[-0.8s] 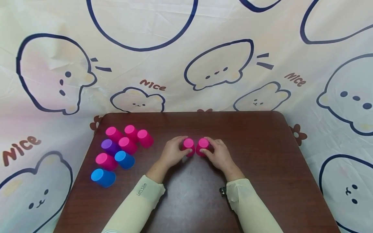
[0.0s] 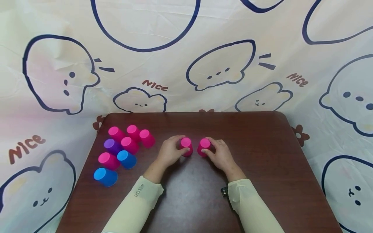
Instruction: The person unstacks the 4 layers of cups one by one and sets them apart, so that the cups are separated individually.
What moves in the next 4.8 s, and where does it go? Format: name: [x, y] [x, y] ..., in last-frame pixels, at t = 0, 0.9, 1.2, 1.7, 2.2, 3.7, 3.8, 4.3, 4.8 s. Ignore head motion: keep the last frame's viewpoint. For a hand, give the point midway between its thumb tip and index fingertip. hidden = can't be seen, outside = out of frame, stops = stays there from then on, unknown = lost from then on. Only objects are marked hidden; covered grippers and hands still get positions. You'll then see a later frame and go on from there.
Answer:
pink plastic cup: hidden [179, 147] [171, 147] [161, 146] [156, 146] [143, 148] stops

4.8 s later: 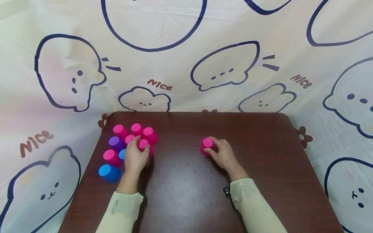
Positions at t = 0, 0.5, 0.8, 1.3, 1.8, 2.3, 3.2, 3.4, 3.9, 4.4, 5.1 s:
pink plastic cup: [207, 146] [207, 146] [206, 146] [206, 146] [200, 147] [194, 148] [182, 154] [179, 155] [167, 158] [158, 160] [147, 161]
left hand: [140, 142] [140, 141] [140, 143] [139, 144] [142, 146] [145, 147] [127, 148] [126, 148] stops
right hand: [203, 144] [203, 144] [203, 144] [203, 144] [196, 145] [189, 147] [179, 152] [175, 154] [163, 156] [153, 159] [141, 160]

